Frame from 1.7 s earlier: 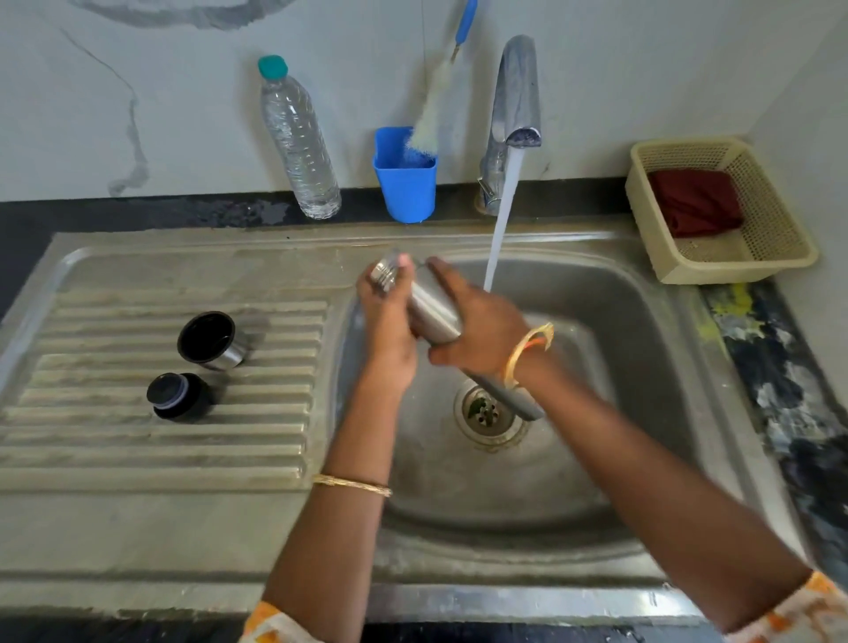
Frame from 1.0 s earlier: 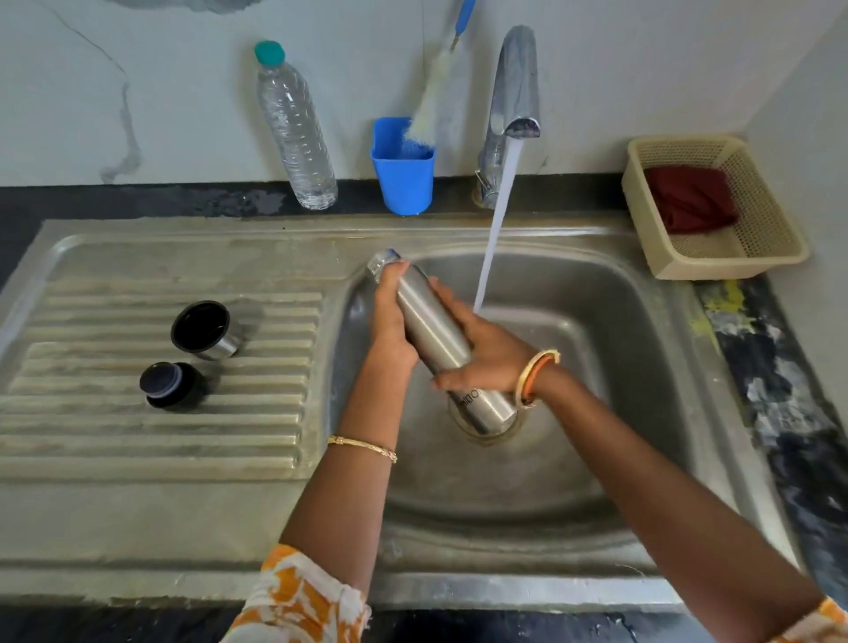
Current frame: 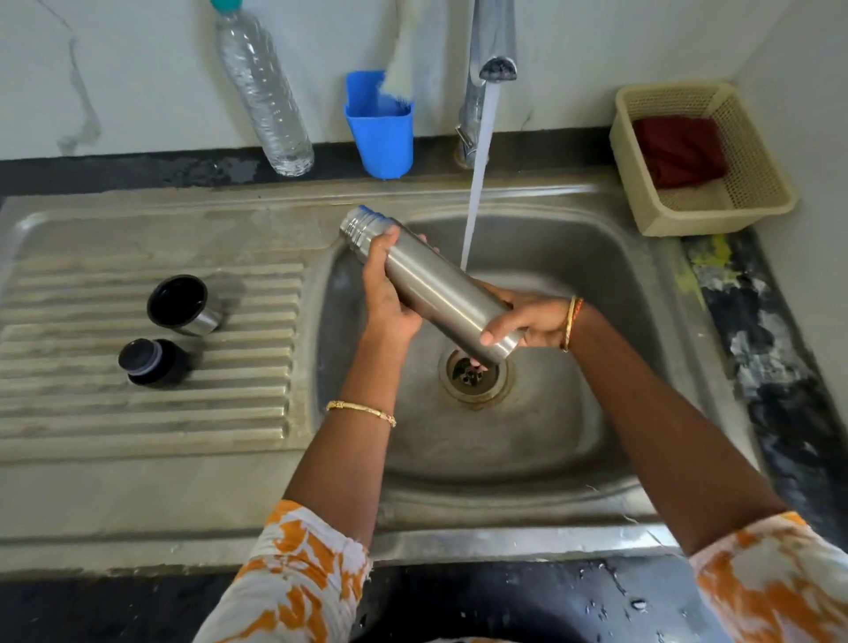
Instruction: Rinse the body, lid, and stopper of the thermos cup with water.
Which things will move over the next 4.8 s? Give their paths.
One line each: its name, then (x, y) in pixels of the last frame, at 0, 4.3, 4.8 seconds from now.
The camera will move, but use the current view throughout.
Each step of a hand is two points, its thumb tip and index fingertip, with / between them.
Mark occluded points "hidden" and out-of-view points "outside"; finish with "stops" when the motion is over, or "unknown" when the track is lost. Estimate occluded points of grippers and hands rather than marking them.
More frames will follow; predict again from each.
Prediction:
steel thermos body: (435, 288) hidden (463, 269)

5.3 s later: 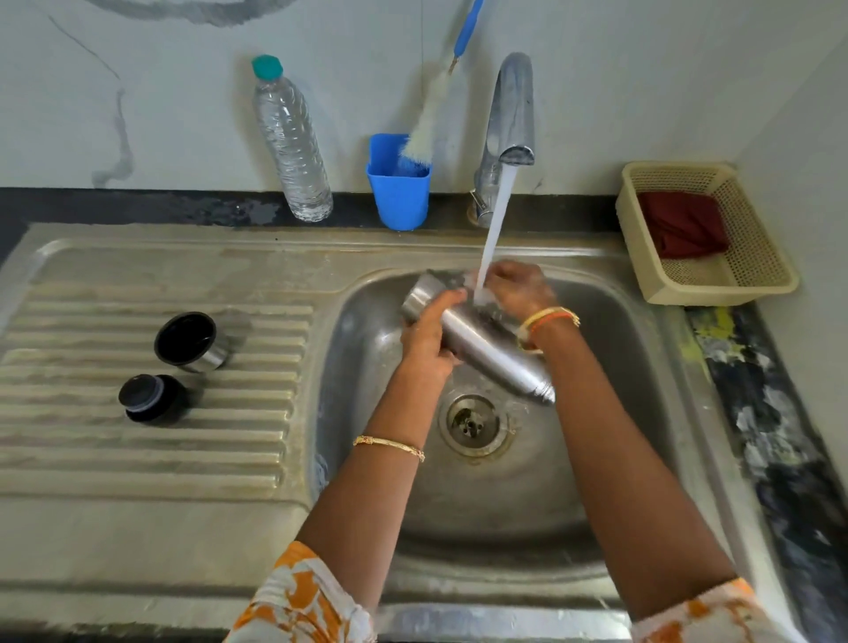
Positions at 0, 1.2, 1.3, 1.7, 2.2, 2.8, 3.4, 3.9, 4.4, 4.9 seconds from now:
steel thermos body: (480, 339) (471, 331) (472, 336) (472, 360) (480, 400) (499, 444) (504, 427) (502, 367) (539, 352) (388, 315)
left hand: (471, 295)/(452, 302) (490, 353)/(456, 312) (493, 356)/(459, 316) (501, 354)/(470, 332) (468, 360)/(458, 402) (422, 376)/(426, 411) (482, 453)/(489, 360) (495, 425)/(478, 350) (444, 407)/(442, 354) (354, 377)/(326, 307)
right hand: (476, 273)/(473, 279) (460, 208)/(477, 206) (467, 194)/(480, 193) (480, 187)/(496, 195) (472, 374)/(458, 392) (485, 402)/(487, 417) (492, 387)/(473, 407) (487, 362)/(525, 338) (500, 356)/(579, 329) (433, 321)/(401, 321)

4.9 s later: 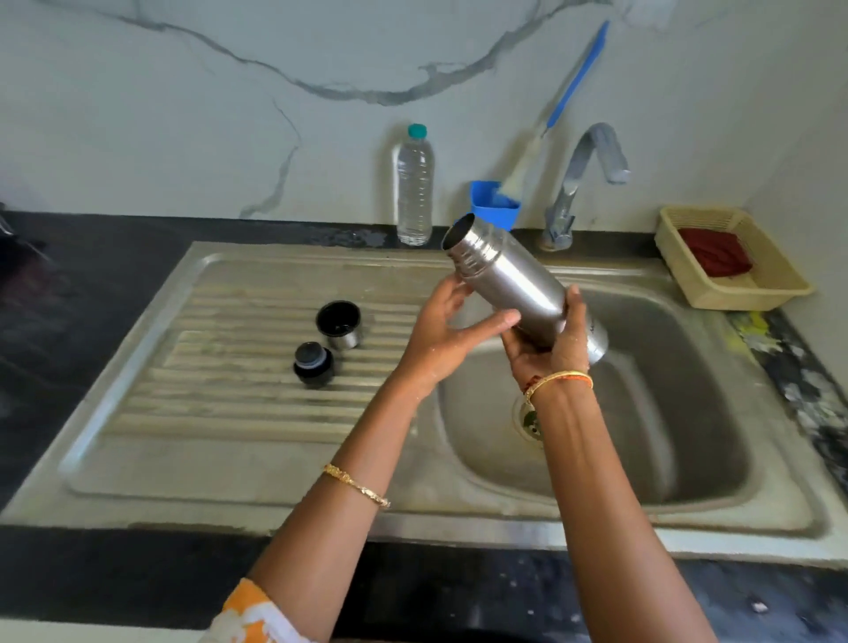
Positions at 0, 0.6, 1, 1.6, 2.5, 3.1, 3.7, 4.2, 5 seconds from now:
steel thermos body: (522, 285) (222, 216) (237, 254) (240, 263) (233, 279) stops
steel cup lid with black interior: (341, 325) (341, 325) (341, 325) (341, 325) (336, 318) (514, 305) (547, 300) (560, 298) (549, 292)
left hand: (513, 317)/(479, 278) (229, 197)/(206, 150) (233, 243)/(208, 203) (233, 259)/(211, 226) (303, 319)/(325, 305) (501, 295)/(504, 294) (544, 286)/(544, 287) (557, 280)/(558, 281) (548, 289)/(559, 284)
right hand: (565, 282)/(529, 292) (227, 247)/(275, 231) (217, 291)/(247, 234) (220, 301)/(248, 249) (331, 342)/(341, 329) (584, 250)/(574, 264) (569, 210)/(558, 220) (564, 236)/(562, 250) (536, 317)/(534, 280)

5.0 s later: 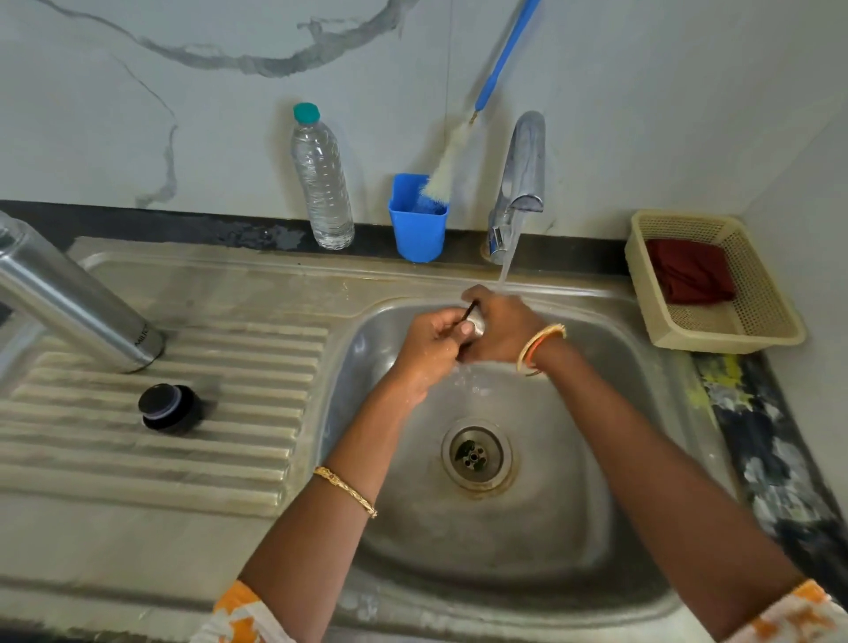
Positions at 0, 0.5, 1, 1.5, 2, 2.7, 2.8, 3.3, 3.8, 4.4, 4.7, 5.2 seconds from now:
steel cup lid with black interior: (474, 323) (488, 306) (495, 308) (480, 332) (488, 309) (456, 307) (465, 306) (463, 327) (486, 332) (475, 317) (483, 325) (482, 325)
left hand: (466, 326)/(481, 318) (473, 323)/(491, 309) (485, 309)/(501, 303) (478, 313)/(493, 322) (473, 304)/(491, 291) (430, 308)/(446, 303) (438, 305)/(455, 302) (451, 329)/(467, 323) (468, 292)/(474, 296) (459, 305)/(469, 321) (477, 305)/(492, 317) (468, 303)/(484, 311)
right hand: (451, 358)/(459, 308) (468, 337)/(460, 323) (483, 354)/(468, 327) (485, 372)/(472, 309) (456, 309)/(452, 298) (484, 330)/(484, 291) (498, 318)/(506, 276) (467, 336)/(459, 312) (483, 303)/(477, 320) (466, 328)/(459, 317) (492, 312)/(476, 317) (488, 305)/(473, 318)

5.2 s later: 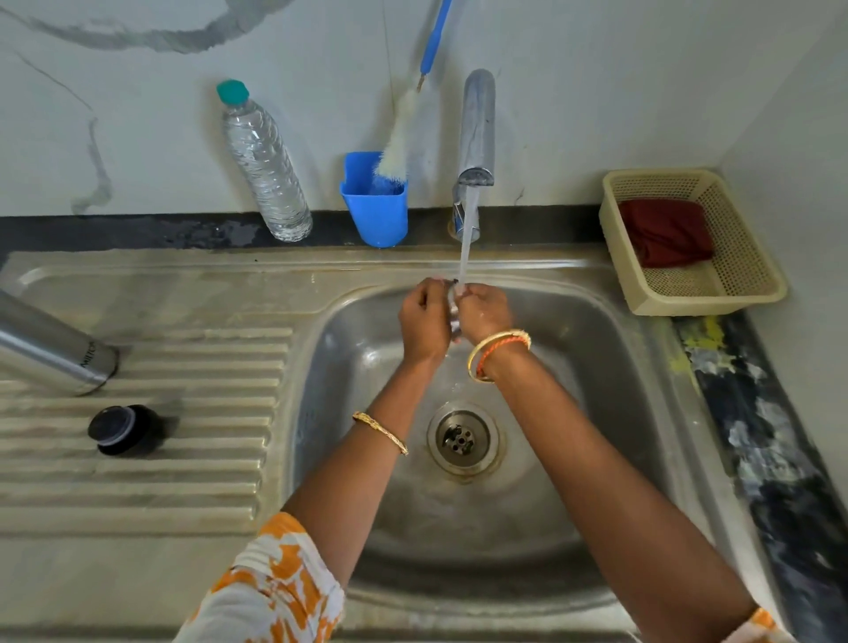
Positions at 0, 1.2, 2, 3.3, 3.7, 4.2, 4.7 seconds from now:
steel cup lid with black interior: (453, 309) (467, 342) (451, 348) (168, 367) (140, 358) stops
black thermos stopper: (125, 430) (125, 430) (125, 430) (125, 430) (127, 436) (133, 436) (219, 415)
left hand: (437, 287)/(454, 294) (460, 320)/(464, 332) (431, 329)/(440, 334) (107, 462)/(95, 424) (112, 462)/(99, 425) (126, 462)/(117, 418) (194, 415)/(198, 383)
right hand: (457, 288)/(443, 303) (459, 224)/(476, 231) (427, 342)/(444, 334) (154, 392)/(174, 373) (131, 387)/(150, 366) (170, 397)/(133, 365) (215, 433)/(219, 398)

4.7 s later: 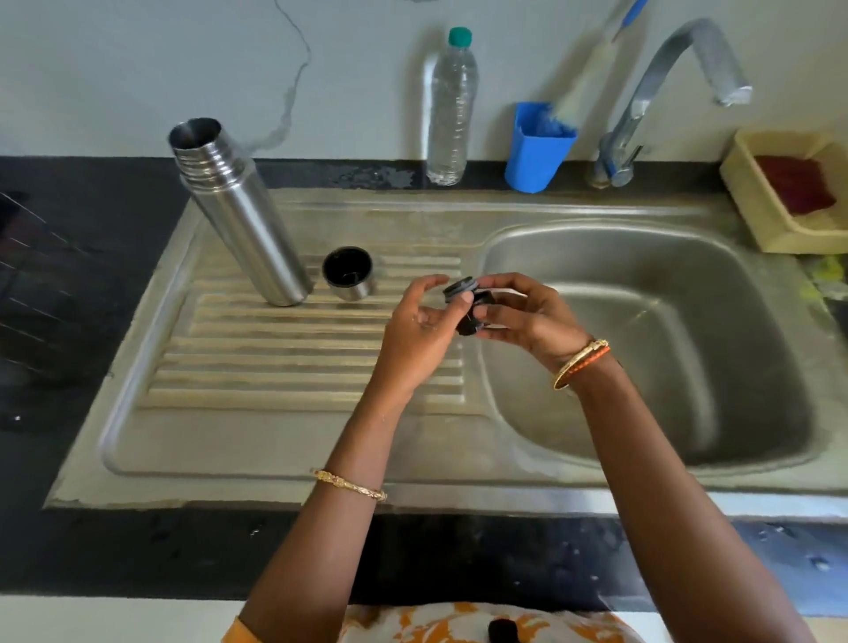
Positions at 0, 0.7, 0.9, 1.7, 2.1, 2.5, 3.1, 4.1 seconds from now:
black thermos stopper: (468, 304) (602, 283) (607, 257) (613, 232) (614, 237) (630, 234) (610, 251) (606, 243)
left hand: (474, 292)/(455, 275) (617, 299)/(600, 277) (623, 274)/(603, 241) (630, 237)/(612, 215) (636, 249)/(616, 212) (641, 264)/(624, 214) (637, 278)/(616, 230) (610, 244)/(588, 223)
right hand: (473, 315)/(474, 287) (657, 212)/(654, 226) (648, 144)/(619, 185) (632, 282)/(632, 215) (629, 276)/(620, 223) (638, 284)/(611, 240) (624, 284)/(604, 269) (614, 248)/(616, 228)

